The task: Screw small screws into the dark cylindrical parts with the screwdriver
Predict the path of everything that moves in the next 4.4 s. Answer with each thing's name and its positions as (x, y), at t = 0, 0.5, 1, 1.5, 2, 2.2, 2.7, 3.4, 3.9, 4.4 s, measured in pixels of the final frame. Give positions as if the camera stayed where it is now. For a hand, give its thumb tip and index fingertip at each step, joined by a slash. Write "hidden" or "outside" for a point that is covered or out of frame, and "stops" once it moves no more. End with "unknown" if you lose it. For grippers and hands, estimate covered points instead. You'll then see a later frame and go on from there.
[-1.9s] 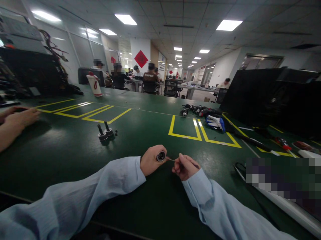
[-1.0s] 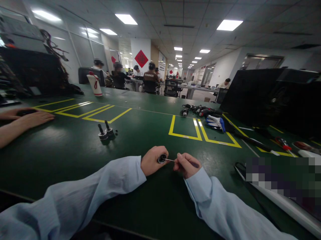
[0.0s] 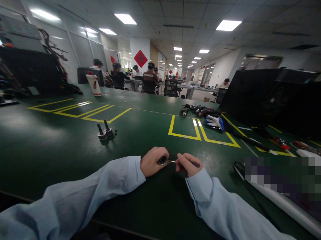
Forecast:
dark cylindrical part with shaft: (162, 160) (161, 158) (162, 160) (162, 159) (161, 159) (161, 158) (161, 157) (159, 155) (160, 158) (159, 154)

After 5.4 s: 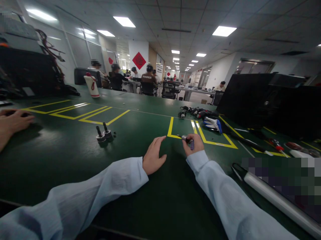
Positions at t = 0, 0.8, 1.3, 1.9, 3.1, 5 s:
purple-handled screwdriver: (192, 143) (196, 135) (201, 136) (207, 138) (185, 153) (174, 162)
dark cylindrical part with shaft: (186, 139) (194, 134) stops
dark cylindrical part with shaft: (107, 133) (107, 133) (107, 133) (107, 133) (137, 142) (160, 160)
left hand: (165, 155)/(168, 138) (166, 160)/(173, 147) (167, 161)/(173, 149) (129, 126)/(128, 122) (139, 137)/(139, 136) unknown
right hand: (185, 141)/(188, 140) (194, 135)/(196, 133) unknown

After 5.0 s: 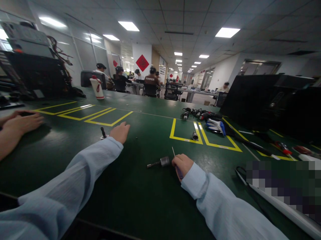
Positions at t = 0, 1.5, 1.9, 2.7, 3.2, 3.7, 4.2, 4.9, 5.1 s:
purple-handled screwdriver: (177, 164) (193, 154) (192, 156) (189, 161) (184, 168) (187, 169) (165, 141) (146, 135) (146, 135)
dark cylindrical part with shaft: (162, 162) (169, 157) (168, 155) (168, 154) (167, 155) (166, 156) (162, 155) (162, 157) (163, 161)
small black screw: hidden (179, 166) (179, 166) (174, 156) hidden hidden hidden hidden hidden
right hand: (179, 168)/(173, 167) (186, 149)/(185, 158) (185, 152)/(185, 159) (180, 156)/(177, 160) (176, 164)/(172, 166) (179, 164)/(174, 165) (160, 139)/(160, 140) (143, 134)/(141, 135) (142, 135)/(140, 137)

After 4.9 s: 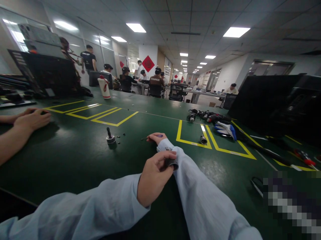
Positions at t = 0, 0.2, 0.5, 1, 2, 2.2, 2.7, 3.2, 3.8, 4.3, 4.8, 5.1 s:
purple-handled screwdriver: (153, 137) (152, 137) (158, 137) (189, 145) (203, 164) (200, 171) (195, 186) (208, 159) (133, 140) (129, 140) (173, 157) (211, 171)
dark cylindrical part with shaft: (172, 164) (173, 168) (176, 171) (177, 170) (176, 160) (176, 160) (173, 162) (173, 163) (186, 223) (185, 224) (181, 206) (173, 155)
small black screw: (142, 139) (142, 139) (148, 144) (156, 148) (179, 160) hidden hidden hidden hidden hidden hidden hidden
small black screw: (119, 143) (119, 143) (119, 143) (119, 143) (119, 143) (119, 143) (119, 143) (119, 143) (119, 143) (119, 143) (159, 159) (191, 172)
left hand: (174, 167)/(177, 158) (176, 172)/(180, 163) (177, 178)/(184, 169) (179, 173)/(182, 165) (175, 164)/(177, 153) (177, 163)/(177, 154) (177, 164)/(175, 156) (176, 163)/(175, 156) (186, 239)/(192, 209) outside/(196, 221) (182, 207)/(191, 194) (174, 160)/(178, 149)
right hand: (150, 136)/(148, 137) (149, 137)/(147, 139) (153, 139)/(152, 141) (184, 148)/(183, 153) (198, 157)/(195, 163) (192, 163)/(188, 173) (185, 176)/(183, 182) (203, 151)/(200, 159) (129, 140)/(127, 141) (123, 141)/(121, 144) unknown

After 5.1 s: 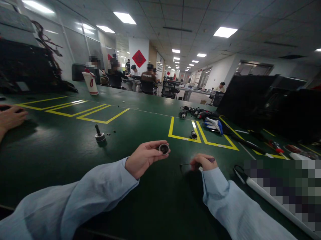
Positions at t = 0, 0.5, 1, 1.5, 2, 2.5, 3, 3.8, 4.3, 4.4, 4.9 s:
purple-handled screwdriver: (199, 162) (196, 161) (187, 176) (186, 180) (187, 176) (167, 141) (165, 137) stops
dark cylindrical part with shaft: (164, 149) (166, 155) (168, 158) (167, 160) (166, 158) (157, 134) stops
small black screw: (181, 165) (172, 154) hidden hidden hidden hidden hidden hidden hidden hidden hidden
left hand: (165, 153)/(168, 143) (169, 159)/(169, 148) (171, 158)/(173, 152) (170, 158)/(174, 154) (169, 158)/(171, 150) (158, 137)/(158, 130) (156, 134)/(157, 127) (156, 134)/(156, 127) (156, 135)/(156, 128) stops
right hand: (194, 158)/(191, 162) (193, 158)/(187, 162) (180, 172)/(173, 170) (179, 175)/(173, 175) (182, 173)/(174, 171) (163, 139)/(164, 140) (164, 135)/(163, 136) (164, 134)/(163, 135) (163, 135)/(162, 137) (162, 136)/(161, 137) (164, 135)/(163, 137)

